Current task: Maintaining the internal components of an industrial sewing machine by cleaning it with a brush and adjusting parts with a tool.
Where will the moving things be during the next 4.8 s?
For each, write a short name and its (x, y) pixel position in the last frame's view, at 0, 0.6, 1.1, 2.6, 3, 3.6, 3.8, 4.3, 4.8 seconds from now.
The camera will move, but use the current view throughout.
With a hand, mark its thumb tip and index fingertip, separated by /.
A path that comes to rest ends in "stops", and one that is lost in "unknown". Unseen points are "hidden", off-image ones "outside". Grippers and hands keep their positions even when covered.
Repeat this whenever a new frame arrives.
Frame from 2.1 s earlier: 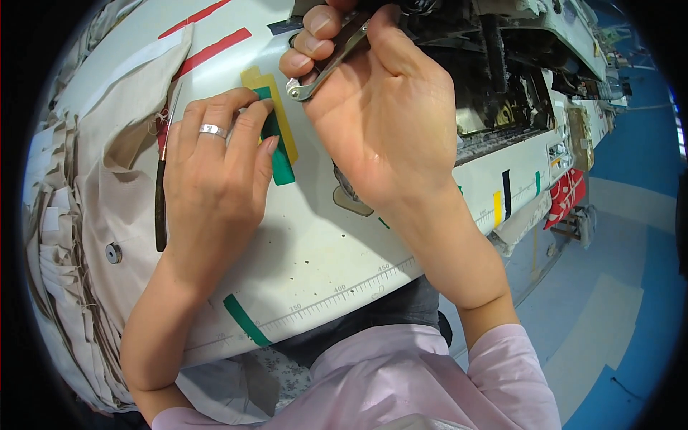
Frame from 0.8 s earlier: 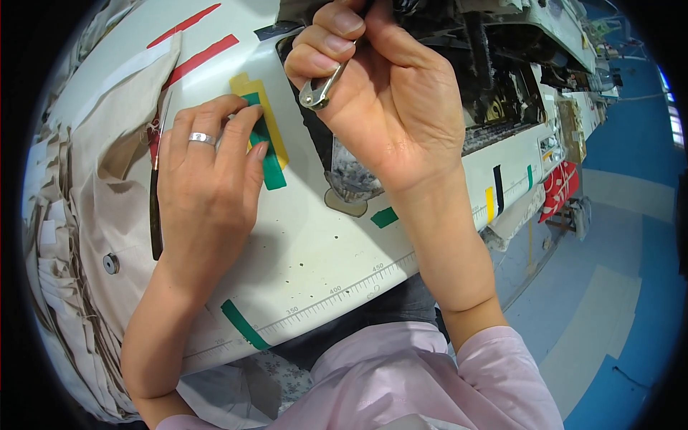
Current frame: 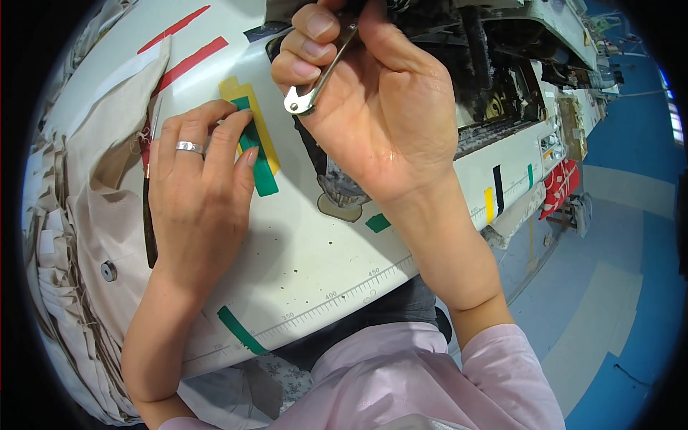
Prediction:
metal thread snips with black blades: (338, 51) (332, 65) (328, 56) (324, 55) (331, 49) (342, 49) (339, 52) (324, 54) (345, 49)
right hand: (377, 6)/outside (353, 10)/(329, 6) (347, 9)/(334, 9) (346, 9)/(331, 10) outside (383, 3)/outside (371, 7)/(352, 2) (345, 7)/(326, 22) (374, 10)/(296, 11)

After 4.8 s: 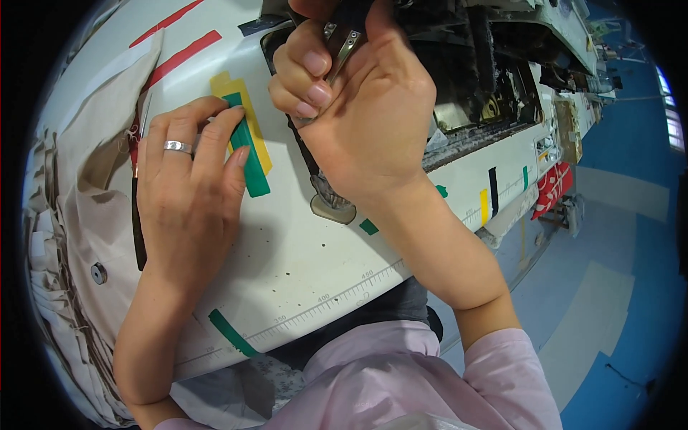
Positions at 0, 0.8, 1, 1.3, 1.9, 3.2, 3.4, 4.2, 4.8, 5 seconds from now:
metal thread snips with black blades: (343, 45) (333, 39) (320, 29) (310, 26) (306, 21) (294, 39) (308, 29) (312, 32) (309, 27) (307, 30)
right hand: (374, 5)/(293, 4) outside outside outside outside (345, 1)/(298, 9) outside outside outside outside

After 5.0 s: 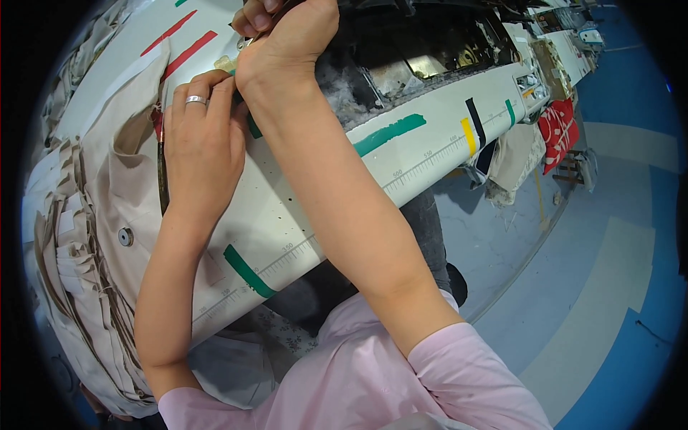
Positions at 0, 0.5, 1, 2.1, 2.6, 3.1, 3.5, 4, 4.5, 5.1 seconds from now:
metal thread snips with black blades: (281, 14) (264, 22) (341, 62) (348, 35) (339, 59) (347, 75) (300, 154) (255, 189) stops
black-handled metal pick with copper collar: (160, 148) (160, 148) (160, 148) (160, 148) (160, 148) (160, 148) (166, 156) (175, 167) (441, 53) outside
left hand: (233, 107)/(235, 76) (227, 112)/(234, 78) (212, 140)/(209, 112) (243, 131)/(243, 98) (256, 134)/(255, 101) (259, 132)/(258, 102) (162, 122)/(156, 100) (163, 104)/(168, 96) (339, 141)/(337, 120) (326, 156)/(332, 142)
right hand: outside outside (312, 61)/(308, 75) (314, 29)/(301, 42) (296, 64)/(299, 70) (301, 82)/(306, 73) (302, 154)/(284, 132) (285, 163)/(251, 122) (408, 74)/(429, 45) outside

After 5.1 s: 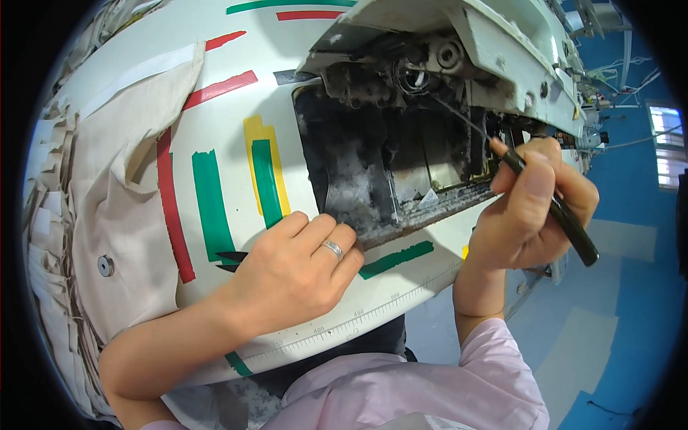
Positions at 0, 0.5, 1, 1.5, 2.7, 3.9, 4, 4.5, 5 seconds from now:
black-handled metal pick with copper collar: (514, 161) (509, 138) (494, 157) (515, 169) (531, 126) (538, 161) (541, 159) (533, 148) (534, 137)
left hand: (333, 261)/(343, 251) (342, 271)/(346, 255) (349, 269)/(339, 264) (344, 271)/(340, 261) (341, 272)/(345, 258) (338, 271)/(339, 261) (336, 271)/(338, 261) (340, 269)/(346, 254) (338, 270)/(342, 254)
right hand: (530, 166)/(543, 157) (535, 137)/(544, 137) (513, 172)/(515, 158) (544, 189)/(539, 167) (576, 98)/(552, 108) (582, 147)/(561, 155) (583, 143)/(562, 151) (583, 137)/(548, 142) (583, 113)/(556, 117)

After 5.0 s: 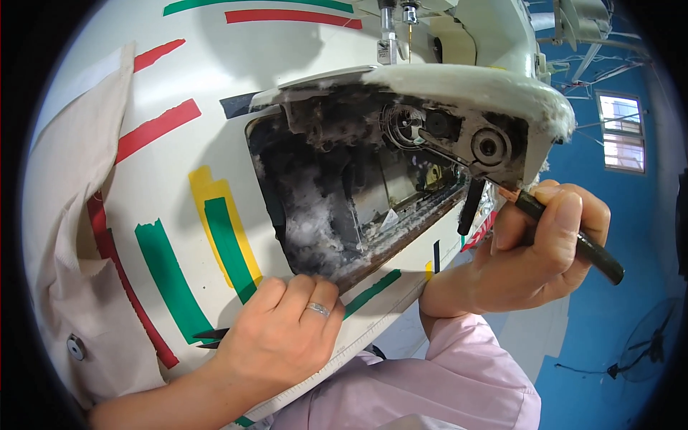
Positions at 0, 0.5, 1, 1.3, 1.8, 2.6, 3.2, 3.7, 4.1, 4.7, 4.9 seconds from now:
black-handled metal pick with copper collar: (527, 203) (512, 207) (501, 240) (503, 223) (454, 275) (430, 245) (485, 215) (458, 252) (424, 282) (479, 280) (468, 235)
left hand: (316, 315)/(317, 299) (323, 315)/(321, 306) (321, 318)/(317, 311) (326, 314)/(322, 306) (327, 315)/(334, 300) (325, 314)/(328, 305) (324, 314)/(329, 300) stops
right hand: (580, 190)/(551, 184) (552, 201)/(528, 199) (536, 273)/(514, 241) (548, 238)/(520, 227) (440, 311)/(481, 289) (397, 238)/(410, 238) (491, 215)/(522, 221) (440, 261)/(482, 260) (393, 286)/(416, 289) (473, 334)/(533, 294) (445, 238)/(495, 233)

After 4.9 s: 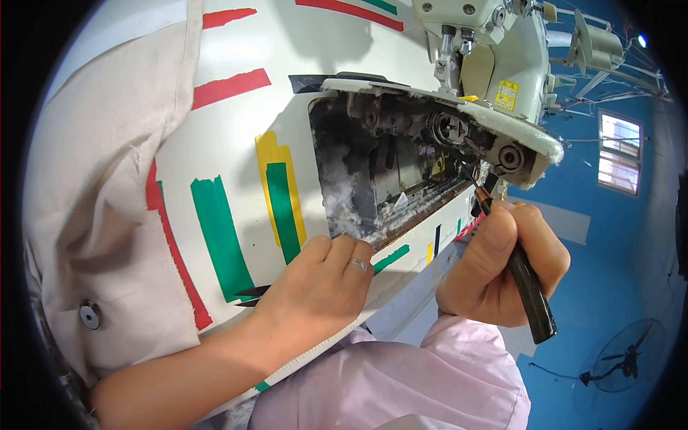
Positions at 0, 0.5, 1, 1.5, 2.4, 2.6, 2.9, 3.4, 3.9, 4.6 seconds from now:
black-handled metal pick with copper collar: (491, 211) (466, 231) (452, 216) (443, 217) (526, 241) (551, 158) (535, 88) (535, 80) (527, 73) (590, 192)
left hand: (344, 281)/(351, 266) (341, 284)/(347, 264) (342, 284)/(347, 265) (342, 285)/(346, 266) (327, 220)/(329, 211) (388, 171)/(381, 151) (389, 137)/(394, 123) (392, 130)/(401, 121) (377, 126)/(393, 121) (393, 125)/(412, 121)
right hand: (476, 211)/(509, 212) (445, 237)/(465, 230) (417, 223)/(451, 215) (406, 226)/(435, 217) (549, 239)/(524, 236) (557, 146)/(552, 138) (529, 81)/(525, 82) (530, 70)/(524, 72) (528, 65)/(524, 69) (581, 212)/(574, 195)

